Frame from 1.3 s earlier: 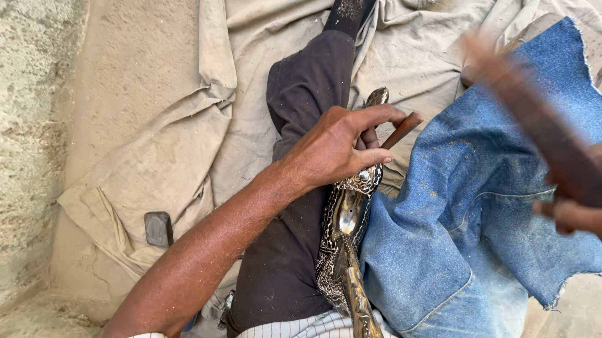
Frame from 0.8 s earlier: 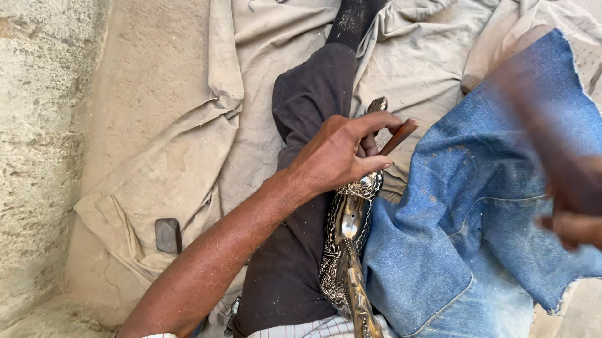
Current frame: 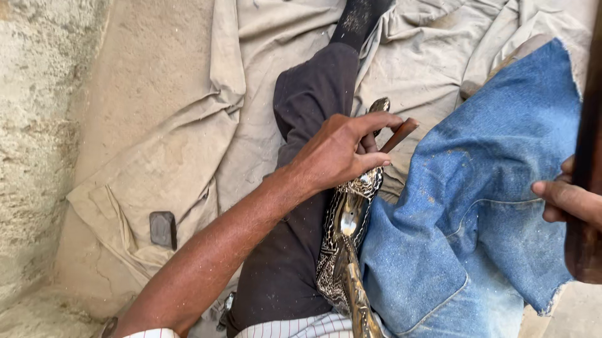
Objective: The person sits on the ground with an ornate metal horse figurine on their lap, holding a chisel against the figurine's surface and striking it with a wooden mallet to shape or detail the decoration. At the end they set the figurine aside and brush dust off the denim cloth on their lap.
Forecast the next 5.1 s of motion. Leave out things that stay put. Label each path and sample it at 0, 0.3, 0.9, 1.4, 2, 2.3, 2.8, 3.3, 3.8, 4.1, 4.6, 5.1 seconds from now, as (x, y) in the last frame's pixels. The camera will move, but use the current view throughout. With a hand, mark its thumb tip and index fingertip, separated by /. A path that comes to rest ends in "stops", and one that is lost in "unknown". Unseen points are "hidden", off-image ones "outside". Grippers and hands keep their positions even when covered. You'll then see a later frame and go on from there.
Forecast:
dark wooden mallet stick: (589, 160) (549, 135) (507, 154) (572, 96) (460, 74) (445, 83) (473, 32) (406, 49) (406, 68) (453, 38) (444, 34) (531, 24)
small brown chisel: (395, 140) (393, 139) (392, 139) (358, 128) (346, 139) (351, 139) (350, 137) (351, 134) (352, 135) (353, 134) (354, 135) (358, 136)
left hand: (396, 161)/(408, 114) (395, 161)/(406, 112) (395, 160)/(405, 113) (367, 149)/(358, 107) (363, 153)/(345, 133) (367, 155)/(350, 136) (365, 153)/(349, 131) (365, 152)/(352, 128) (366, 151)/(354, 127) (366, 151)/(351, 123) (367, 152)/(354, 134) (371, 155)/(357, 123)
right hand: (511, 199)/(528, 186) (512, 201)/(533, 182) (513, 190)/(533, 180) (524, 196)/(549, 175) (543, 118)/(530, 80) (550, 97)/(505, 64) (499, 72)/(478, 30) (522, 99)/(490, 66) (513, 113)/(490, 79) (518, 103)/(495, 65) (497, 88)/(476, 47) (541, 80)/(553, 25)

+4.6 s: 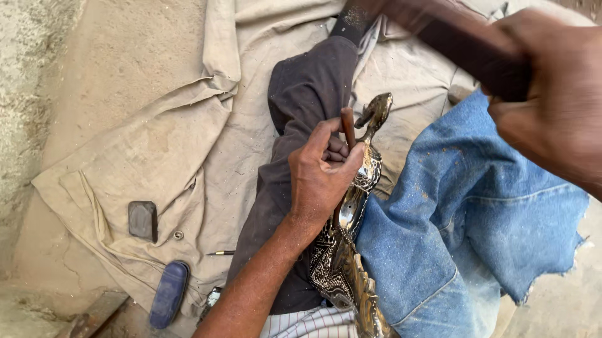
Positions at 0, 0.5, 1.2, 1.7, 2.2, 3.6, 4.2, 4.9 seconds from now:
dark wooden mallet stick: (447, 33) (522, 33) (562, 28) (595, 146) (578, 167) (558, 109) (497, 152) (545, 68)
small brown chisel: (350, 130) (354, 131) (352, 128) (385, 131) (385, 130) (381, 135) (370, 135) (348, 142)
left hand: (362, 147)/(350, 129) (366, 150)/(353, 118) (364, 148)/(352, 125) (383, 155)/(387, 110) (386, 155)/(395, 109) (384, 159)/(398, 113) (379, 156)/(384, 112) (365, 154)/(347, 138)
right hand: (493, 89)/(476, 49) (527, 86)/(542, 35) (526, 98)/(512, 63) (536, 177)/(555, 143) (530, 195)/(539, 167) (540, 211)/(550, 202) (548, 208)/(557, 189) (554, 134)/(561, 124)

